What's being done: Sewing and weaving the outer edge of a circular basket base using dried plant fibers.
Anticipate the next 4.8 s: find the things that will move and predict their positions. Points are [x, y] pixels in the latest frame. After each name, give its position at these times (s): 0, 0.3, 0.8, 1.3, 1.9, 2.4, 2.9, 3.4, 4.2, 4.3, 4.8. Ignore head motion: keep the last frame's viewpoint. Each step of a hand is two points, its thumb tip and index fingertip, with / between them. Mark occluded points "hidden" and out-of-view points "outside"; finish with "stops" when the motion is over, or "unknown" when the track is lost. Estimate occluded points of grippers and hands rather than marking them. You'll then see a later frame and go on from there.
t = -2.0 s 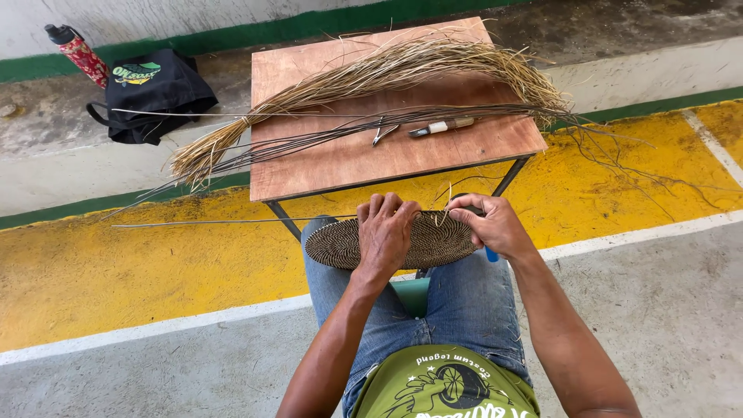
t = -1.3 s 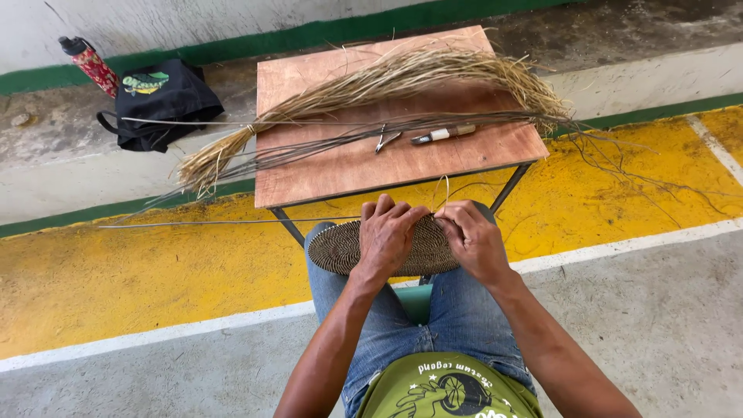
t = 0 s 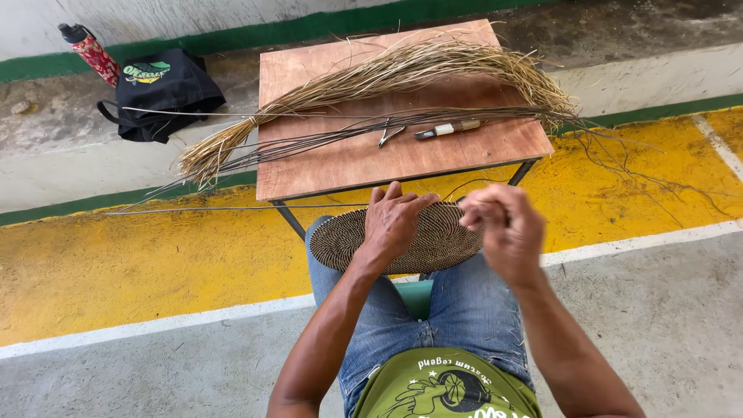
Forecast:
blue-handled awl: hidden [509, 245] hidden hidden [478, 252] hidden hidden hidden hidden hidden [471, 252]
pale fiber strand: [453, 203] [464, 206] [446, 225] [444, 223] [445, 218] [444, 186] [427, 222] [425, 222] [438, 225] [437, 227] [439, 215]
left hand: [414, 211]/[435, 194] [408, 210]/[429, 197] [424, 212]/[422, 206] [424, 216]/[420, 211] [416, 219]/[427, 210] [423, 208]/[423, 203] [423, 206]/[417, 204] [421, 206]/[419, 199] [419, 214]/[410, 209] stops
right hand: [480, 200]/[479, 197] [513, 199]/[516, 199] [444, 191]/[442, 184] [438, 204]/[435, 201] [435, 202]/[430, 207] [428, 215]/[434, 202] [425, 254]/[420, 246] [435, 237]/[435, 231] [432, 204]/[430, 198] [430, 205]/[429, 200] [433, 202]/[425, 211]

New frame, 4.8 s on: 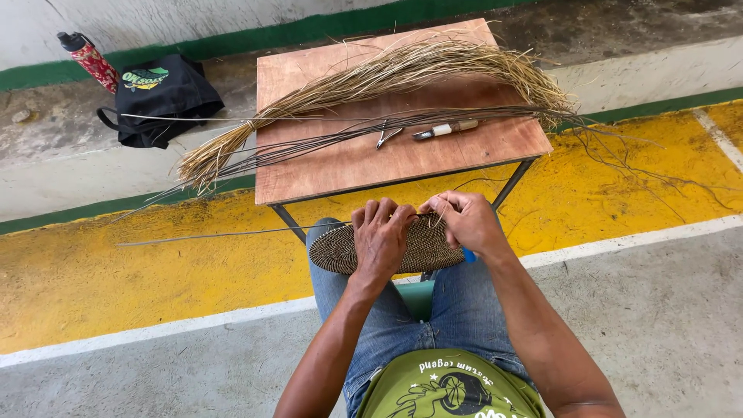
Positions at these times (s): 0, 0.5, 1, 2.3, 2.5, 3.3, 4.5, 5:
pale fiber strand: [437, 217] [434, 198] [416, 233] [431, 227] [434, 223] [427, 212] [422, 232] [425, 219]
right hand: [430, 205]/[422, 214] [422, 231]/[427, 220] [410, 276]/[407, 269] [425, 208]/[423, 201] [427, 204]/[422, 208] [427, 201]/[423, 199] [430, 264]/[431, 256] [425, 201]/[424, 193]

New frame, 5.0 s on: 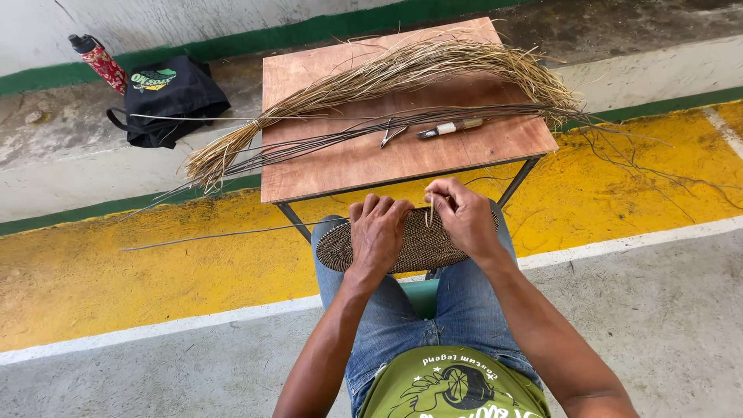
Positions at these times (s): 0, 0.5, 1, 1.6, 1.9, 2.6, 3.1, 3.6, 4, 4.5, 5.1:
pale fiber strand: [430, 215] [432, 221] [434, 209] [431, 199] [432, 187] [426, 222] [430, 214] [433, 218] [433, 217] [428, 209] [427, 200]
right hand: [430, 197]/[428, 189] [427, 205]/[425, 200] [425, 198]/[418, 211] [436, 211]/[439, 203] [420, 215]/[423, 207] [439, 253]/[429, 246] [429, 196]/[427, 188] [428, 203]/[423, 201] [428, 201]/[424, 198] [424, 204]/[421, 192] [430, 222]/[424, 201]

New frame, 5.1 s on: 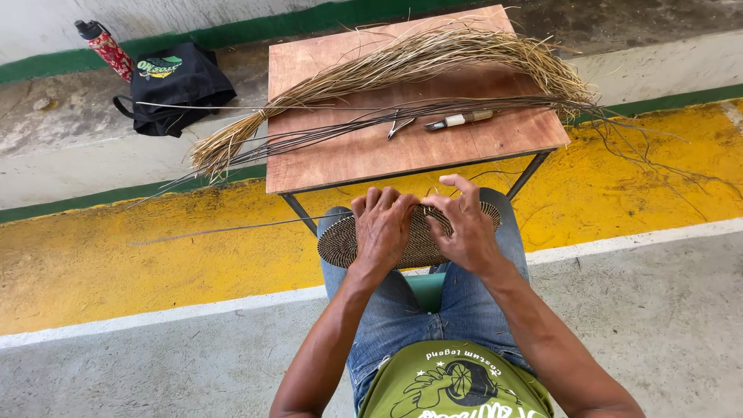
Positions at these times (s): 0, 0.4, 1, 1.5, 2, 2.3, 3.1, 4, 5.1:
oval woven basket base: [409, 235] [408, 233] [407, 235] [408, 236] [408, 237] [407, 239] [409, 235] [410, 235] [418, 252]
blue-handled awl: hidden hidden hidden hidden hidden [472, 248] hidden hidden [516, 261]
pale fiber strand: [431, 194] [422, 217] [427, 208] [427, 206] [428, 208] [421, 204] [426, 199] [419, 218] [432, 291]
left hand: [415, 209]/[414, 200] [413, 205]/[408, 203] [406, 217]/[424, 201] [416, 211]/[411, 204] [414, 213]/[411, 205] [415, 212]/[411, 207] [411, 210]/[410, 202] [414, 208]/[409, 205] [400, 268]/[390, 259]
right hand: [434, 217]/[428, 195] [429, 238]/[428, 234] [438, 193]/[434, 183] [430, 192]/[430, 184] [425, 198]/[424, 191] [425, 195]/[420, 196] [416, 217]/[421, 204] [430, 248]/[420, 240] [496, 216]/[491, 213]

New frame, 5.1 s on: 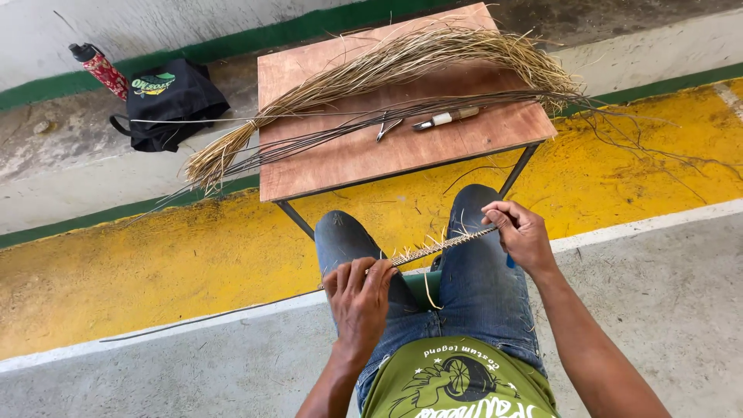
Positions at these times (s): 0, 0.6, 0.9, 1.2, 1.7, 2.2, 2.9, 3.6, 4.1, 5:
oval woven basket base: [413, 254] [402, 249] [404, 247] [405, 245] stops
pale fiber strand: [428, 293] [420, 247] [420, 247] [426, 243] [412, 247] [413, 231] [415, 198] [421, 212] stops
left hand: [395, 271]/[385, 262] [391, 237]/[381, 233] [392, 238]/[384, 232] [396, 230]/[387, 228] [382, 232]/[358, 235] [386, 217]/[381, 213] [395, 218]/[392, 215] [396, 224]/[395, 218] stops
right hand: [490, 216]/[485, 213] [477, 223]/[474, 219] [468, 227]/[463, 220] [455, 228]/[449, 212] [416, 225]/[420, 216] [423, 226]/[419, 199] [419, 191]/[415, 178] [421, 201]/[416, 196] stops

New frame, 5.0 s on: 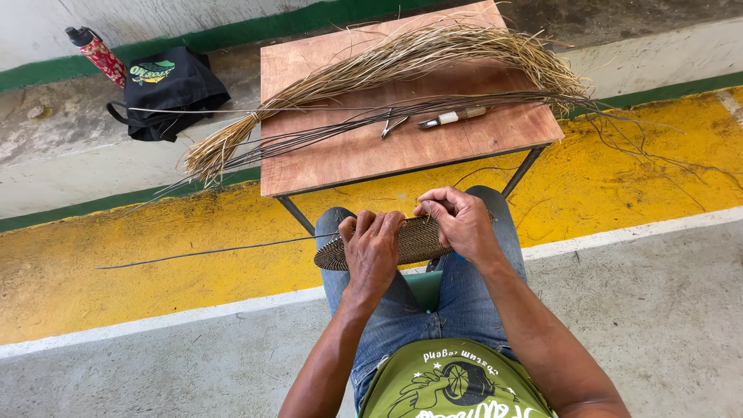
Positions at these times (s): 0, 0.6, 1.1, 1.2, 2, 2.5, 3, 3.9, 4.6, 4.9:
pale fiber strand: [427, 214] [418, 209] [424, 207] [423, 208] [415, 205] [415, 209] [404, 204] [413, 213] stops
left hand: [400, 225]/[401, 216] [396, 213]/[398, 205] [399, 215]/[398, 212] [399, 217]/[399, 213] [400, 218]/[398, 202] [400, 220]/[398, 203] [393, 225]/[403, 204] [398, 225]/[404, 216] [411, 214]/[401, 213] [396, 221]/[402, 208]
right hand: [427, 204]/[421, 199] [430, 204]/[422, 179] [428, 201]/[424, 197] [429, 198]/[429, 196] [421, 195]/[418, 187] [421, 206]/[415, 200] [415, 208]/[411, 204] [418, 199]/[422, 196] [413, 200]/[409, 194] [416, 203]/[409, 196]

